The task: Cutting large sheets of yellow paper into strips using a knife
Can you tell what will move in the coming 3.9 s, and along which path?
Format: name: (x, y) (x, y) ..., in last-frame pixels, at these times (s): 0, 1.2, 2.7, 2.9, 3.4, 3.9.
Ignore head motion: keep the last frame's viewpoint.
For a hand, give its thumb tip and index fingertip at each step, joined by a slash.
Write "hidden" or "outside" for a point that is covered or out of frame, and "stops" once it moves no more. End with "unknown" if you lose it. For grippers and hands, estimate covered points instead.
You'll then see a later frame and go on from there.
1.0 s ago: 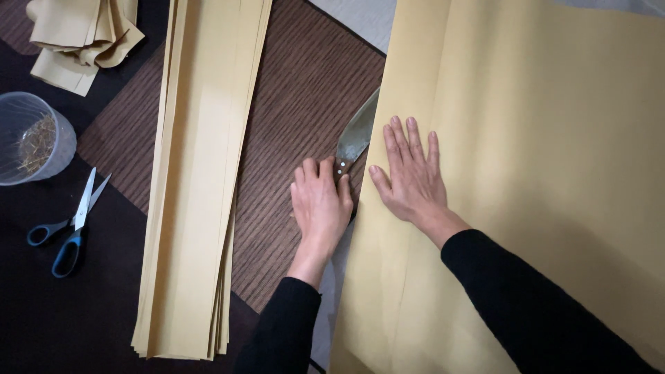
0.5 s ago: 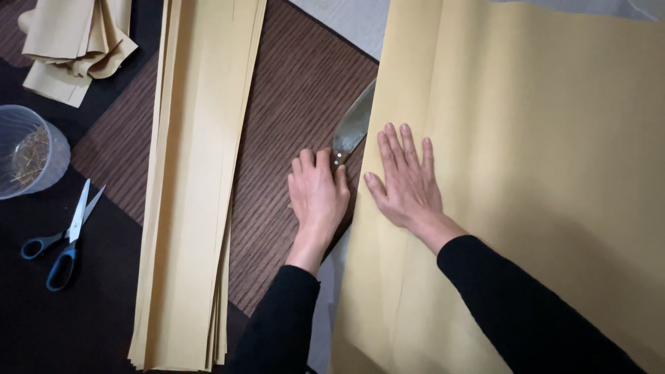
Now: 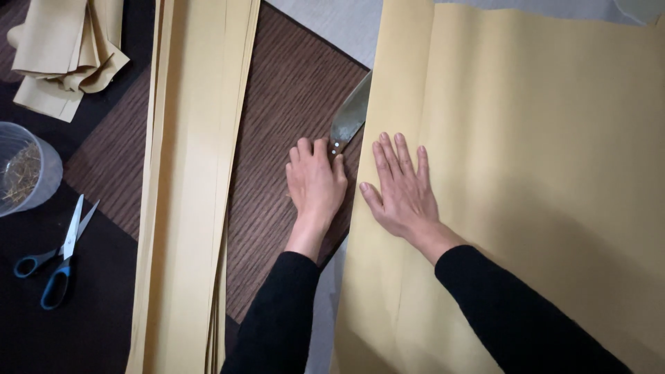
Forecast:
wide-bladed knife with wooden handle: (348, 116) (356, 107) (365, 63) (365, 58) (367, 45) (368, 37)
left hand: (341, 162)/(327, 145) (349, 151)/(334, 133) (357, 107)/(343, 90) (357, 102)/(343, 86) (360, 90)/(345, 74) (360, 82)/(347, 66)

